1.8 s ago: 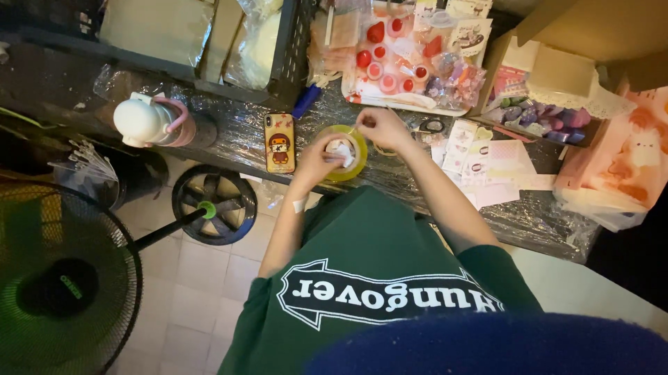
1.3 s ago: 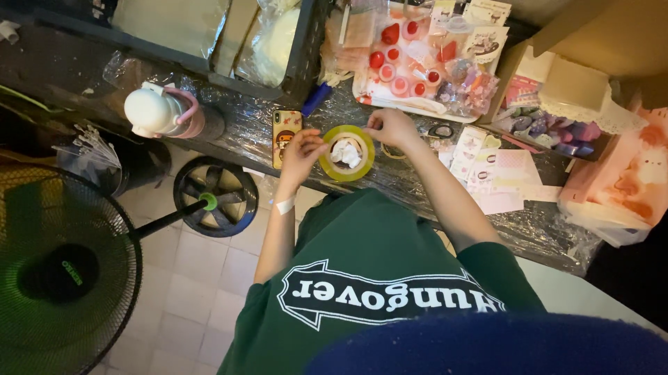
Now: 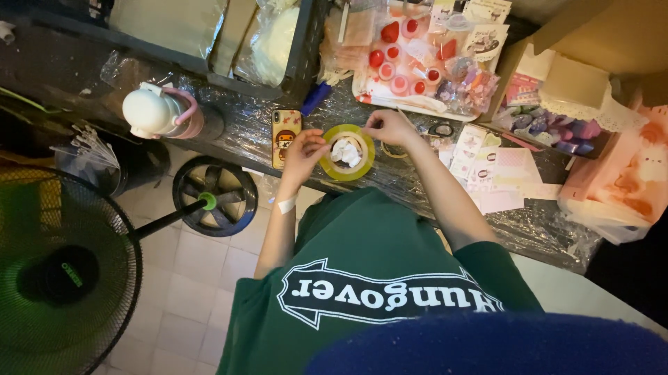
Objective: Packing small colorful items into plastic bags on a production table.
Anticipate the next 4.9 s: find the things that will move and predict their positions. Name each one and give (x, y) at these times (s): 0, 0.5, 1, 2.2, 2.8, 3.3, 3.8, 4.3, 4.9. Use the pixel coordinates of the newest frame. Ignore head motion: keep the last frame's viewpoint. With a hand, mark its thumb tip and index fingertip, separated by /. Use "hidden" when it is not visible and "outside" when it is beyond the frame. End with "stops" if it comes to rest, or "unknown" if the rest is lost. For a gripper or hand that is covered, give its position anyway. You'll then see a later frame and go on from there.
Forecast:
left hand: (328, 149)/(322, 133) (338, 140)/(334, 123) (384, 144)/(380, 127) (370, 172)/(362, 174) (395, 154)/(386, 153) (432, 156)/(432, 152) (454, 159)/(451, 154) (427, 158)/(425, 152) (426, 162)/(426, 154)
right hand: (364, 132)/(370, 130) (389, 107)/(391, 105) (394, 150)/(395, 151) (372, 174)/(381, 172) (500, 151)/(502, 151) (555, 140)/(559, 135) (509, 133)/(522, 124) (505, 132)/(509, 121) (512, 137)/(511, 120)

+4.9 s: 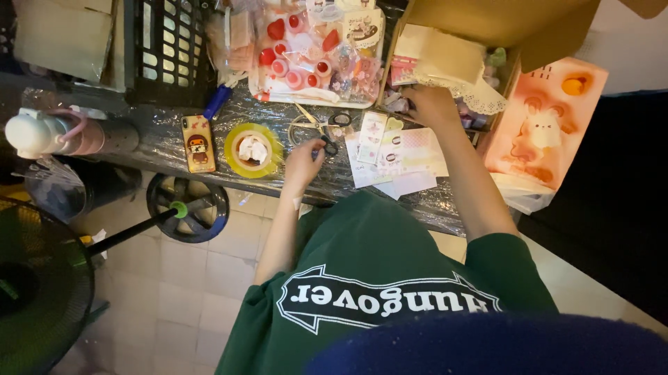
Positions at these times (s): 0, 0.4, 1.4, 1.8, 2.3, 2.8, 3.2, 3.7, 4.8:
crumpled white tissue: (253, 149) (253, 149) (253, 149) (263, 154) (236, 153) (253, 148) (283, 147) (322, 148) (332, 144)
small pink and lilac trinket: hidden hidden (259, 152) (206, 179) (207, 164) (227, 166) (250, 158) (305, 148) hidden
left hand: (322, 150)/(323, 143) (339, 140)/(340, 132) (269, 158)/(251, 142) (216, 183)/(198, 171) (220, 167)/(203, 150) (239, 163)/(223, 146) (260, 156)/(247, 139) (312, 159)/(297, 143) (324, 141)/(339, 140)
right hand: (411, 113)/(407, 96) (404, 111)/(403, 100) (272, 151)/(275, 143) (267, 148)/(269, 146) (236, 147)/(230, 142) (253, 137)/(249, 143) (281, 140)/(278, 137) (321, 149)/(320, 144) (333, 139)/(330, 134)

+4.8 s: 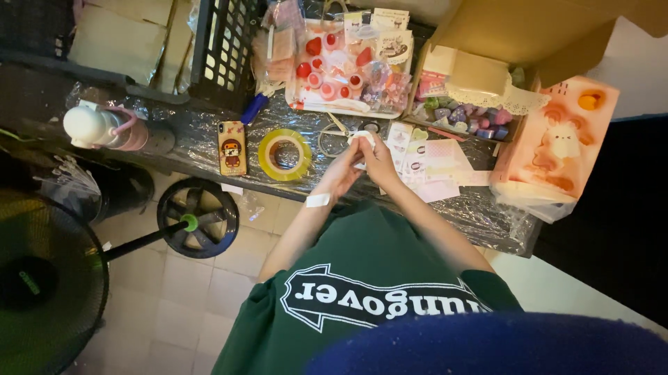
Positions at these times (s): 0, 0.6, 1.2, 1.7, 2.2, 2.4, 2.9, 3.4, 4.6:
crumpled white tissue: (362, 144) (371, 163) (345, 131) (262, 157) (286, 157) (284, 157) (279, 159) stops
small pink and lilac trinket: hidden (362, 145) (268, 139) (221, 157) (247, 148) (253, 146) (251, 141) (258, 122) (285, 83)
left hand: (353, 140)/(367, 141) (367, 157)/(357, 139) (276, 144)/(266, 132) (227, 161)/(219, 152) (252, 156)/(245, 142) (257, 154)/(250, 140) (257, 149)/(250, 136) (261, 128)/(255, 116) (291, 80)/(281, 74)
right hand: (362, 139)/(358, 135) (373, 152)/(364, 152) (357, 118)/(347, 117) (274, 155)/(270, 153) (281, 169)/(287, 167) (276, 163)/(281, 160) (286, 171)/(289, 170) (277, 70)/(269, 50) outside

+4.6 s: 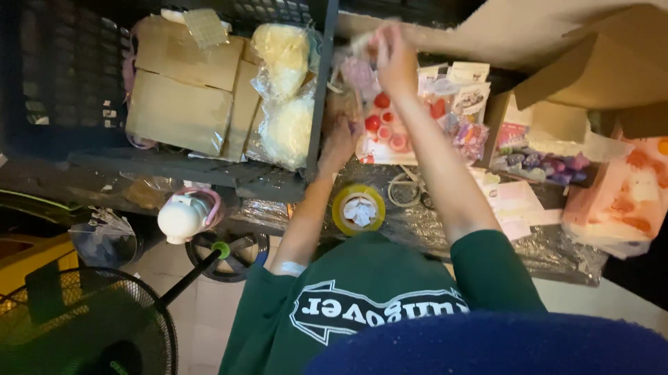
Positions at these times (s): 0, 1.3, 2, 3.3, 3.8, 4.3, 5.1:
small pink and lilac trinket: (352, 126) (451, 186) (468, 204) (456, 210) (442, 213) (406, 204) (371, 191)
small clear pink plastic bag: (361, 44) (430, 197) (460, 217) (458, 202) (446, 207) (406, 200) (372, 189)
left hand: (360, 124)/(345, 115) (423, 191)/(423, 181) (460, 218)/(455, 196) (453, 201)/(446, 190) (441, 206)/(439, 197) (403, 201)/(399, 198) (358, 184)/(362, 184)
right hand: (376, 36)/(376, 32) (447, 200)/(452, 176) (489, 203)/(466, 194) (472, 193)/(466, 190) (455, 208)/(455, 199) (419, 197)/(417, 185) (395, 185)/(391, 185)

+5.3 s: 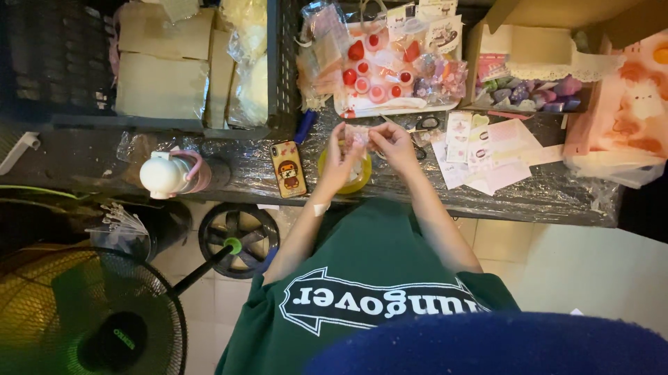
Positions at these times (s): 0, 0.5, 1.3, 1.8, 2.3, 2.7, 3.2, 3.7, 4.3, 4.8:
small pink and lilac trinket: (356, 141) hidden hidden hidden hidden hidden hidden (406, 131) (457, 57) hidden
small clear pink plastic bag: (356, 140) (358, 148) (358, 142) (357, 146) (360, 146) (361, 146) (365, 141) (402, 130) (448, 60) (423, 93)
left hand: (354, 142)/(345, 127) (353, 148)/(359, 144) (349, 134)/(353, 132) (347, 133)/(345, 126) (348, 136)/(347, 132) (350, 138)/(351, 130) (356, 138)/(352, 117) (400, 150)/(396, 131) (364, 142)/(362, 136) (461, 115)/(458, 106)
right hand: (372, 132)/(371, 133) (372, 127)/(368, 127) (371, 130)/(370, 115) (372, 132)/(368, 129) (372, 134)/(371, 135) (370, 138)/(371, 137) (385, 134)/(380, 125) (418, 129)/(415, 123) (440, 76)/(447, 69) (556, 94)/(559, 92)

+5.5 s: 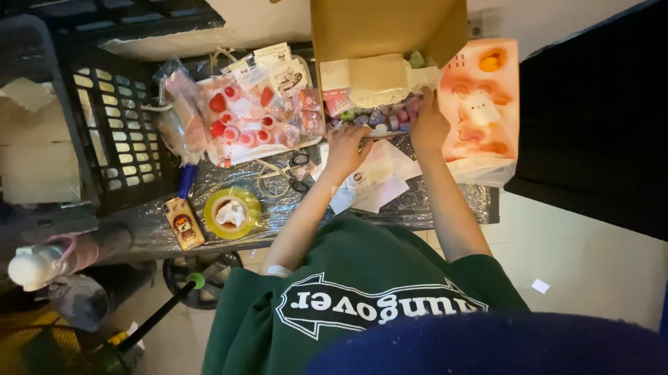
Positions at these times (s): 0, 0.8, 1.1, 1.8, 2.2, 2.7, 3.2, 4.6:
crumpled white tissue: (232, 214) (232, 214) (224, 212) (222, 204) (217, 207) (216, 213) (215, 205) (212, 222)
small bright pink trinket: hidden (241, 185) (198, 215) (204, 208) (185, 217) (184, 220) (186, 223) (188, 211)
left hand: (371, 143)/(368, 132) (238, 189)/(237, 177) (204, 216)/(193, 212) (211, 216)/(198, 204) (199, 228)/(182, 210) (194, 225)/(184, 211) (199, 225)/(186, 213) (192, 213)/(181, 201)
right hand: (414, 109)/(424, 90) (256, 191)/(250, 170) (233, 215)/(228, 212) (220, 207)/(216, 200) (214, 209)/(213, 199) (212, 209)/(211, 200) (209, 205)/(209, 193) (178, 145)/(167, 134)

